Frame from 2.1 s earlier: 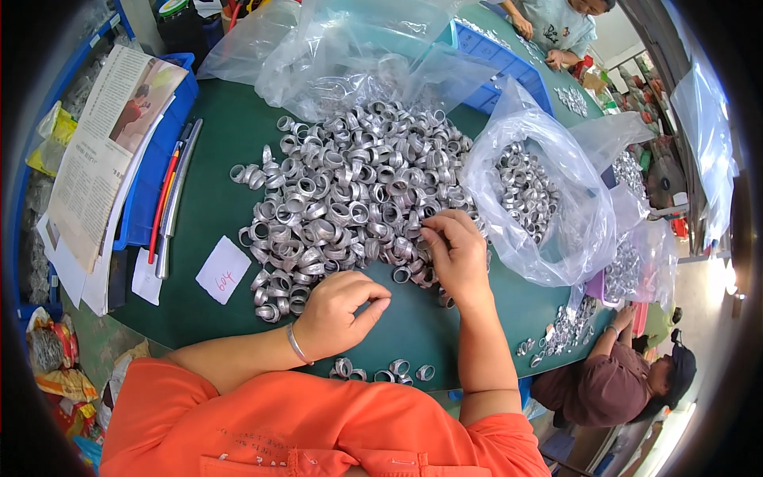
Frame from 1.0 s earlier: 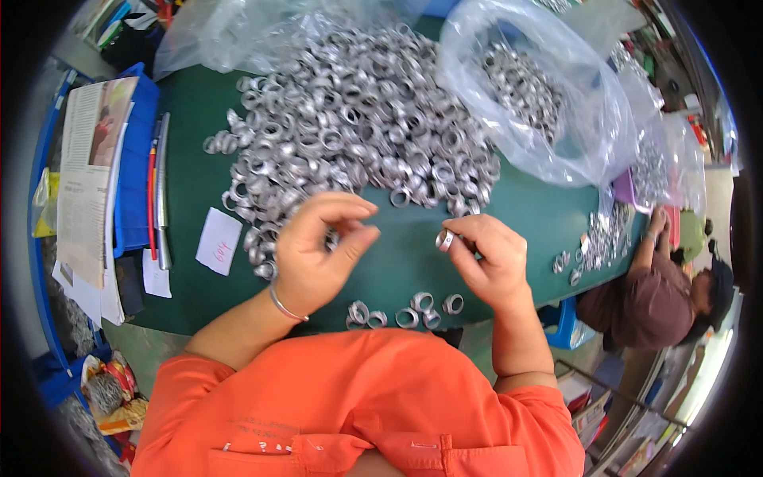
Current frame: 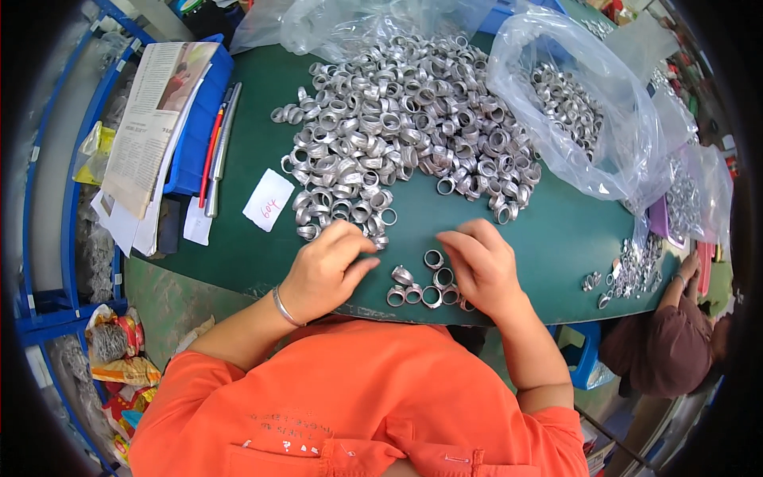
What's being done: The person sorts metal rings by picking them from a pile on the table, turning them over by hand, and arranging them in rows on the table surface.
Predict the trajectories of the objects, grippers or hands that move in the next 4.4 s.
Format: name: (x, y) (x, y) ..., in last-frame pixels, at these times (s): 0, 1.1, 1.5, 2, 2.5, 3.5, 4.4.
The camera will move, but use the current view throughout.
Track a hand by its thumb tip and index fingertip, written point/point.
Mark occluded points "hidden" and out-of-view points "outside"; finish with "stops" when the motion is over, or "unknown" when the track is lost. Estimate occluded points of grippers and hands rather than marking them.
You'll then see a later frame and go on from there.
handful of silver rings: hidden (385, 218) (391, 213) (363, 204) (349, 232) (352, 220) (339, 230)
left hand: (375, 266)/(373, 247) (382, 233)/(376, 216) (378, 226)/(375, 210) (360, 208)/(364, 187) (390, 242)/(372, 220) (335, 194)/(365, 194) (337, 198)/(358, 201)
right hand: (447, 256)/(444, 240) (393, 238)/(399, 221) (397, 232)/(404, 210) (392, 236)/(397, 221) (400, 222)/(397, 227) (406, 217)/(416, 208) (400, 203)/(398, 190)

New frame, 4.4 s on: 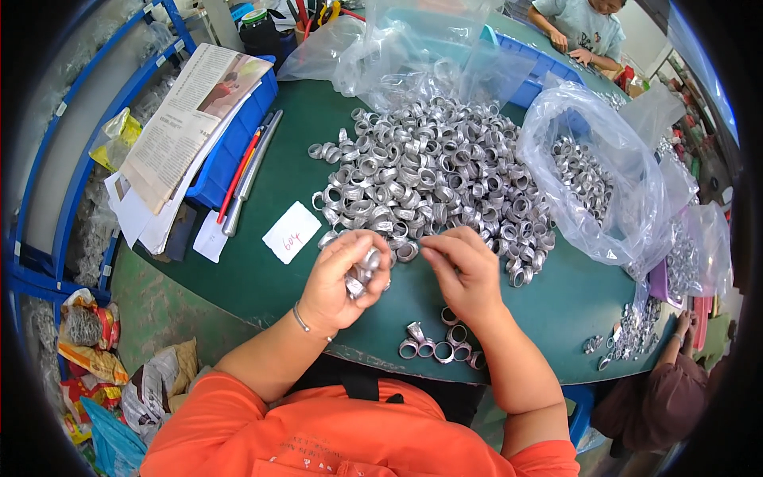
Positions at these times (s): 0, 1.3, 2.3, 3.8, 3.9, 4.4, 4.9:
handful of silver rings: (362, 273) (387, 280) (376, 274) (379, 278) (380, 278) (368, 279) (376, 282)
left hand: (366, 241)/(386, 247) (397, 270)/(406, 265) (406, 281)/(400, 264) (407, 283)/(405, 274) (406, 283)/(407, 273) (379, 261)/(379, 254) (407, 291)/(399, 280)
right hand: (425, 256)/(426, 243) (433, 257)/(434, 246) (421, 280)/(436, 265) (416, 296)/(429, 267) (413, 300)/(428, 269) (415, 278)/(427, 270) (422, 283)/(430, 269)

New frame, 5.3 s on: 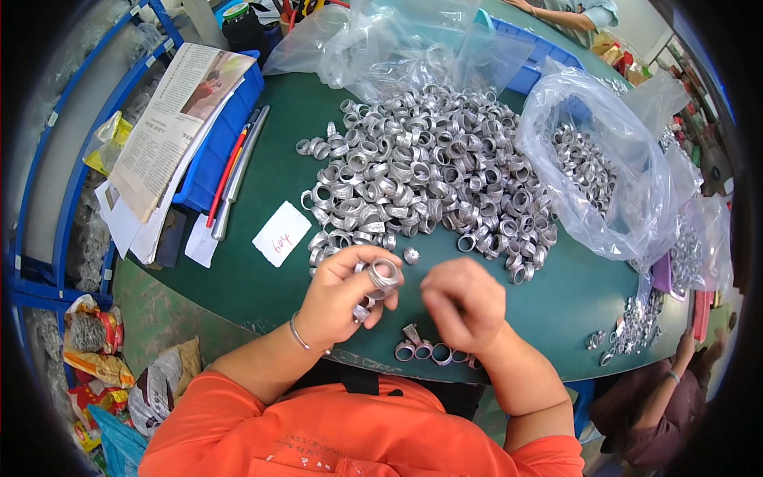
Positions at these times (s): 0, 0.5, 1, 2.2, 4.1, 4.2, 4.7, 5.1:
handful of silver rings: (372, 287) (363, 293) (374, 288) (555, 198) hidden hidden hidden hidden
silver metal ring: (410, 255) (418, 268) (399, 279) hidden hidden hidden hidden hidden
silver metal ring: hidden hidden hidden hidden (427, 268) (426, 269) (394, 325) (388, 337)
handful of silver rings: hidden hidden hidden hidden hidden hidden (464, 235) (418, 275)
left hand: (381, 270)/(396, 260) (384, 283)/(381, 278) (390, 283)/(397, 266) (568, 158)/(568, 168) (413, 259)/(417, 247) (414, 262)/(417, 251) (386, 322)/(388, 316) (397, 339)/(394, 333)
right hand: (424, 288)/(429, 282) (426, 258)/(419, 253) (427, 257)/(426, 254) (426, 245)/(421, 254) (420, 279)/(431, 251) (418, 278)/(431, 252) (457, 244)/(457, 220) (425, 281)/(411, 259)

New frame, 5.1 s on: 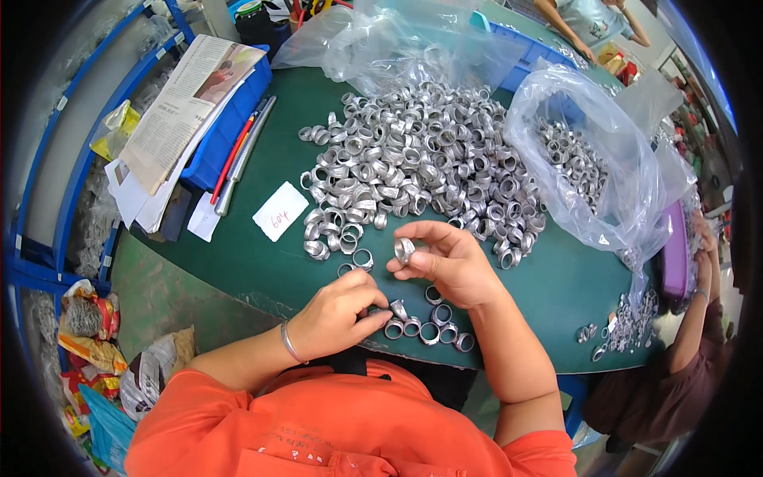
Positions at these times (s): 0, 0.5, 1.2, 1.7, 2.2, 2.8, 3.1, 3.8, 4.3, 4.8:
handful of silver rings: (404, 250) (394, 253) (391, 264) (378, 274) (333, 257) (327, 288) (324, 303) (325, 292) (337, 295) (324, 287)
silver metal ring: hidden hidden hidden hidden (378, 258) (372, 278) hidden hidden hidden hidden
silver metal ring: hidden hidden hidden hidden hidden hidden (344, 271) (356, 284) (336, 294) hidden
silver metal ring: hidden hidden hidden hidden hidden (355, 263) (355, 263) (355, 263) (355, 263) (378, 275)
left hand: (384, 314)/(381, 308) (382, 266)/(384, 258) (363, 271)/(363, 262) (365, 270)/(370, 257) (317, 250)/(343, 237) (358, 269)/(368, 262) (336, 271)/(348, 285) (343, 289)/(352, 287) (337, 294)/(355, 281) (328, 290)/(335, 283)
right hand: (411, 255)/(399, 236) (405, 266)/(404, 233) (384, 283)/(385, 254) (384, 284)/(380, 265) (387, 271)/(386, 257) (376, 281)/(372, 267) (389, 270)/(387, 258) (376, 290)/(377, 275) (372, 278)/(363, 264) (387, 290)/(385, 252)

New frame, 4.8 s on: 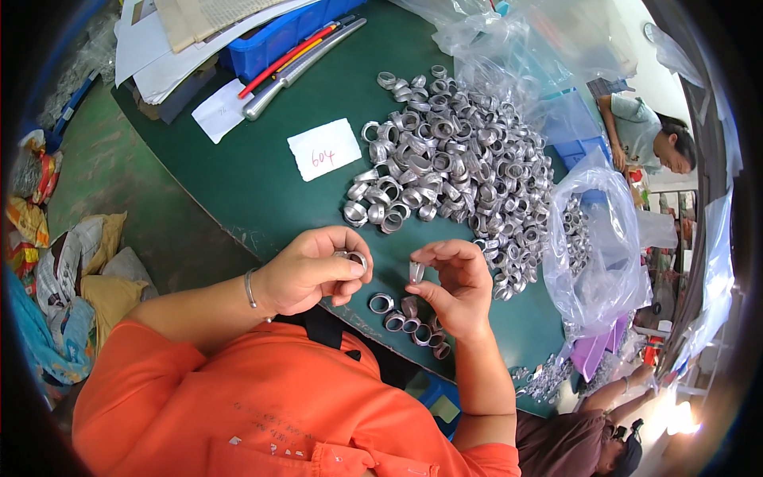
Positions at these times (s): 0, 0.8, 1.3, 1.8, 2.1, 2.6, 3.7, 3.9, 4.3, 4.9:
handful of silver rings: (353, 261) (338, 274) (332, 282) (325, 288) (356, 328) (378, 292) (381, 292) (384, 284) (388, 282) (415, 268)
silver metal ring: (416, 272) (436, 254) (396, 242) (428, 259) (458, 265) (397, 289) hidden hidden hidden hidden
silver metal ring: hidden hidden hidden hidden hidden hidden (452, 200) (453, 203) (482, 236) (431, 260)
left hand: (358, 268)/(367, 262) (353, 245)/(363, 258) (360, 250)/(367, 258) (360, 266)/(364, 271) (400, 327)/(395, 331) (412, 264)/(416, 301) (414, 269)/(415, 297) (415, 264)/(415, 291) (416, 260)/(417, 286) (438, 238)/(448, 265)
right hand: (412, 287)/(433, 253) (428, 264)/(427, 235) (396, 250)/(408, 235) (423, 273)/(449, 257) (471, 269)/(461, 260) (444, 247)/(443, 238) (448, 210)/(459, 201) (458, 209)/(462, 207) (485, 233)/(475, 226) (487, 248)/(488, 240)

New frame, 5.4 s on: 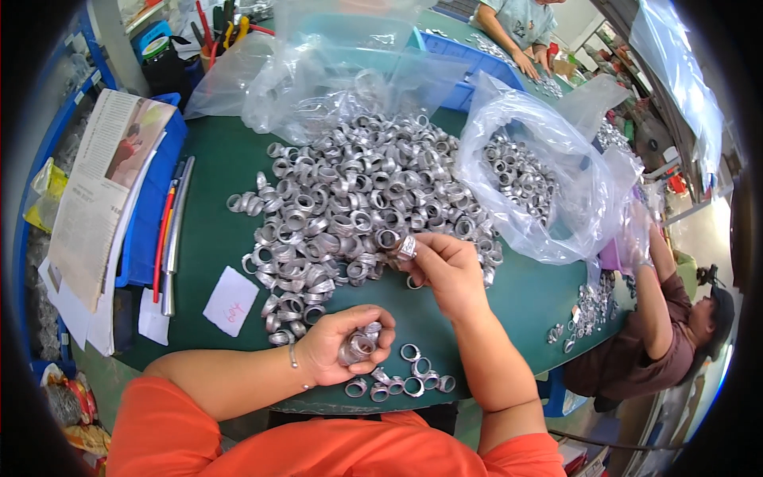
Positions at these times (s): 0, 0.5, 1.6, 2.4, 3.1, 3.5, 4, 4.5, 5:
silver metal ring: (405, 248) (427, 263) (423, 254) (428, 257) hidden hidden hidden hidden hidden
silver metal ring: hidden hidden hidden hidden hidden (399, 247) (432, 260) (385, 321) (378, 331)
left hand: (371, 310)/(387, 324) (366, 304)/(387, 320) (370, 314)/(382, 322) (372, 321)/(381, 325) (373, 306)/(402, 312) (378, 315)/(392, 321) (374, 313)/(389, 321) (372, 300)/(399, 321) (375, 311)/(387, 324)
right hand: (412, 242)/(400, 243) (431, 262)/(424, 250) (440, 253)/(421, 235) (435, 256)/(437, 246) (420, 275)/(414, 270) (397, 259)/(402, 251) (453, 244)/(421, 243) (415, 263)/(417, 260) (427, 244)/(418, 244)

